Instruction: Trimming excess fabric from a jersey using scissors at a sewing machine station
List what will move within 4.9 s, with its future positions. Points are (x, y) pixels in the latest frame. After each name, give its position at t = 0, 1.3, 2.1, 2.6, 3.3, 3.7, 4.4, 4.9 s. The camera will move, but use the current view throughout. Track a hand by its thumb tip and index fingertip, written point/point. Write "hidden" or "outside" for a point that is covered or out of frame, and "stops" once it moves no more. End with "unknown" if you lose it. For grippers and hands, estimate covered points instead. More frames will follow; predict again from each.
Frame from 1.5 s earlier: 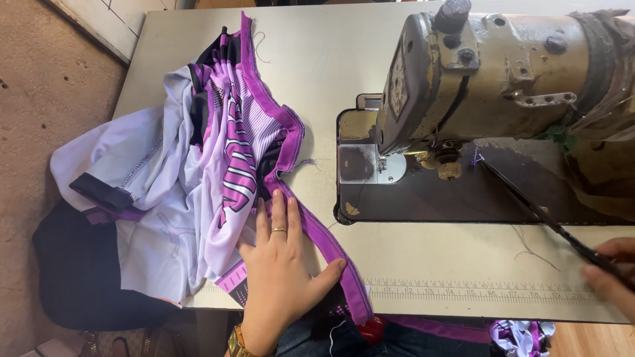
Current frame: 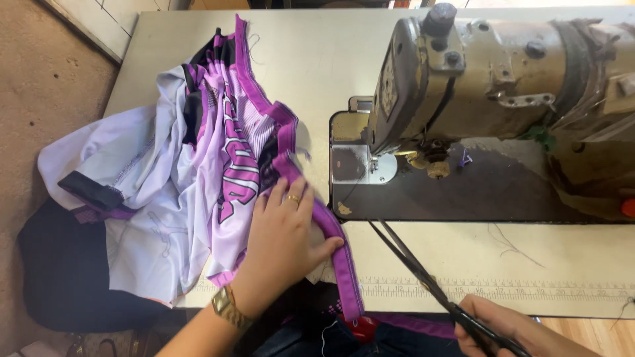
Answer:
black tailor's scissors: (442, 297) (411, 305) (488, 285) (448, 283) (395, 297) (394, 283) (445, 281) (401, 226)
purple and white jersey: (198, 178) (200, 175) (200, 175) (197, 178) (202, 178) (203, 179) (205, 184) (213, 195)
left hand: (342, 242)/(313, 185) (348, 289)/(324, 175) outside/(368, 254) (311, 232)/(316, 223) (312, 264)/(325, 239) (326, 277)/(335, 257) (328, 296)/(358, 270) (315, 277)/(338, 269)
right hand: (464, 328)/(457, 343) (433, 346)/(453, 344) (550, 341)/(529, 341) (468, 354)/(466, 331) outside/(423, 332) (432, 342)/(425, 318) (444, 349)/(457, 326) (397, 292)/(401, 267)

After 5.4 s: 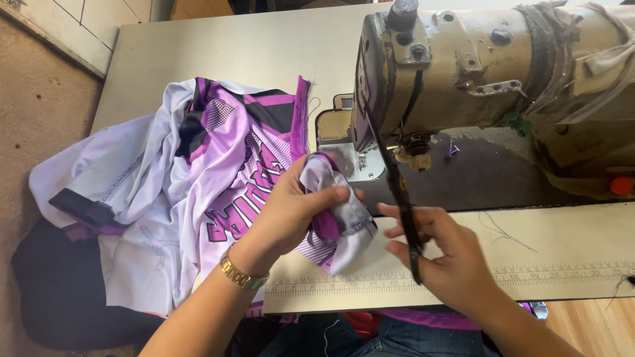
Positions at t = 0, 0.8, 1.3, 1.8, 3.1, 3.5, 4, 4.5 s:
black tailor's scissors: (399, 190) (414, 254) (413, 252) (411, 251) (394, 241) (394, 238) (394, 242) (383, 227)
left hand: (348, 192)/(340, 167) (329, 207)/(328, 181) (329, 203)/(325, 173) (329, 204)/(327, 165) (332, 198)/(328, 174) (316, 181)/(308, 161) (311, 176)/(299, 156) (315, 179)/(306, 155)
right hand: (389, 247)/(394, 213) (433, 314)/(446, 286) (427, 314)/(443, 284) (425, 312)/(441, 285) (402, 310)/(424, 283) (406, 302)/(422, 283) (402, 310)/(426, 283) (387, 290)/(413, 266)

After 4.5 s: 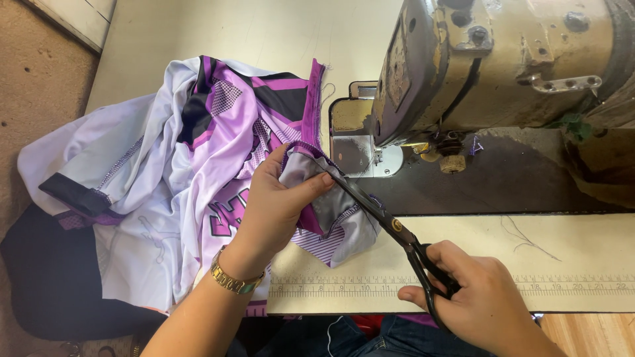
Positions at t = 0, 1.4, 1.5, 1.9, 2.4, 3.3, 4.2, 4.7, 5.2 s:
black tailor's scissors: (398, 229) (465, 246) (475, 250) (440, 264) (435, 250) (435, 284) (446, 292) (446, 287) (451, 286)
purple and white jersey: (196, 183) (201, 201) (201, 201) (200, 200) (199, 197) (202, 202) (208, 198) (206, 204) (213, 203)
left hand: (332, 178)/(322, 149) outside outside/(406, 356) (340, 110)/(309, 115) (273, 82)/(265, 81) (324, 241)/(307, 259) (343, 260)/(303, 271) (340, 251)/(322, 262) (299, 185)/(309, 188)
right hand: (401, 297)/(429, 272) (461, 323)/(481, 290) (472, 327)/(493, 296) (443, 317)/(455, 299) (434, 307)/(447, 302) outside/(439, 339) outside/(452, 341) outside/(457, 341) outside/(461, 344)

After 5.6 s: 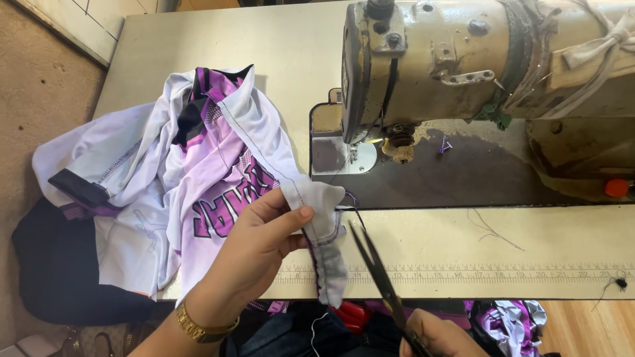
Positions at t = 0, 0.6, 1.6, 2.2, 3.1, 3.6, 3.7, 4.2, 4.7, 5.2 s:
left hand: (310, 210)/(323, 194) (330, 220)/(328, 189) (347, 251)/(341, 204) (351, 266)/(338, 209) (329, 229)/(319, 200) (330, 223)/(329, 202) (330, 230)/(323, 203) (342, 248)/(325, 203) (345, 264)/(304, 198) (349, 271)/(320, 208)
right hand: outside/(408, 348) (400, 356)/(421, 352) (419, 344)/(422, 340) (425, 348)/(428, 339) (425, 350)/(433, 346) (427, 348)/(431, 340) (437, 345)/(433, 337) (428, 346)/(426, 337) (406, 352)/(427, 338) (398, 350)/(421, 336)

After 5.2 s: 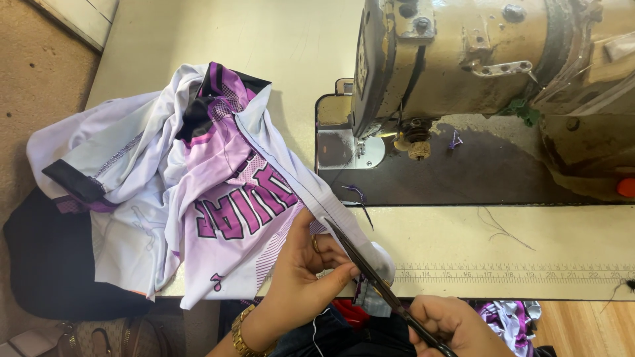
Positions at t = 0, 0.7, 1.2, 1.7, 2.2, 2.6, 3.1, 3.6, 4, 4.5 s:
black tailor's scissors: (388, 295) (396, 291) (401, 291) (396, 301) (397, 294) (398, 293) (392, 296) (386, 294) (379, 298) (373, 299)
left hand: (355, 269)/(326, 204) (324, 211)/(310, 203) (344, 206)/(332, 204) (345, 210)/(332, 210) (346, 223)/(331, 212) (352, 242)/(325, 188) (346, 239)/(325, 188) (351, 255)/(326, 198) (352, 277)/(325, 215) (342, 284)/(323, 221)
right hand: (402, 349)/(426, 335) (432, 340)/(432, 335) (429, 354)/(432, 348) (419, 353)/(440, 351) (423, 356)/(434, 347) (423, 335)/(416, 340) (417, 340)/(414, 342) (408, 351)/(418, 342) (404, 355)/(419, 345) outside/(414, 347)

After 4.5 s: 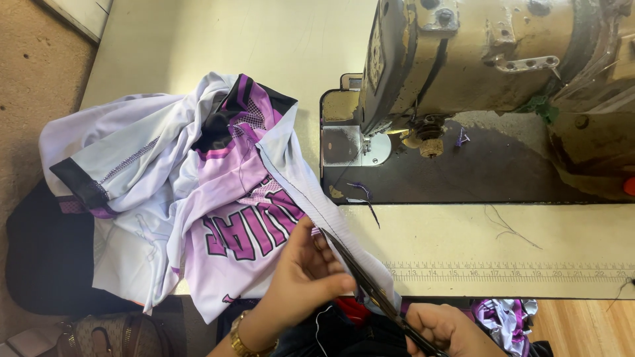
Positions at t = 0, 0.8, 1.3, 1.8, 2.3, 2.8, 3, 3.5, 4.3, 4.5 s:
black tailor's scissors: (380, 297) (385, 296) (381, 295) (377, 294) (376, 292) (372, 291) stops
purple and white jersey: (200, 196) (200, 198) (198, 200) (201, 207) (199, 207) (199, 208) (198, 211) stops
left hand: (352, 284)/(332, 219) (338, 243)/(305, 190) (342, 260)/(303, 186) (354, 281)/(312, 201) (313, 237)/(297, 180) (324, 244)/(296, 183) (324, 255)/(297, 187) (332, 273)/(306, 202) (311, 244)/(289, 186) (318, 252)/(295, 191)
right hand: outside/(421, 346) (429, 348)/(427, 338) (406, 353)/(421, 340) (397, 351)/(416, 342) (399, 348)/(421, 339) (394, 352)/(414, 334) (388, 353)/(413, 333) (387, 348)/(413, 336) (390, 353)/(418, 335) (386, 348)/(416, 333)

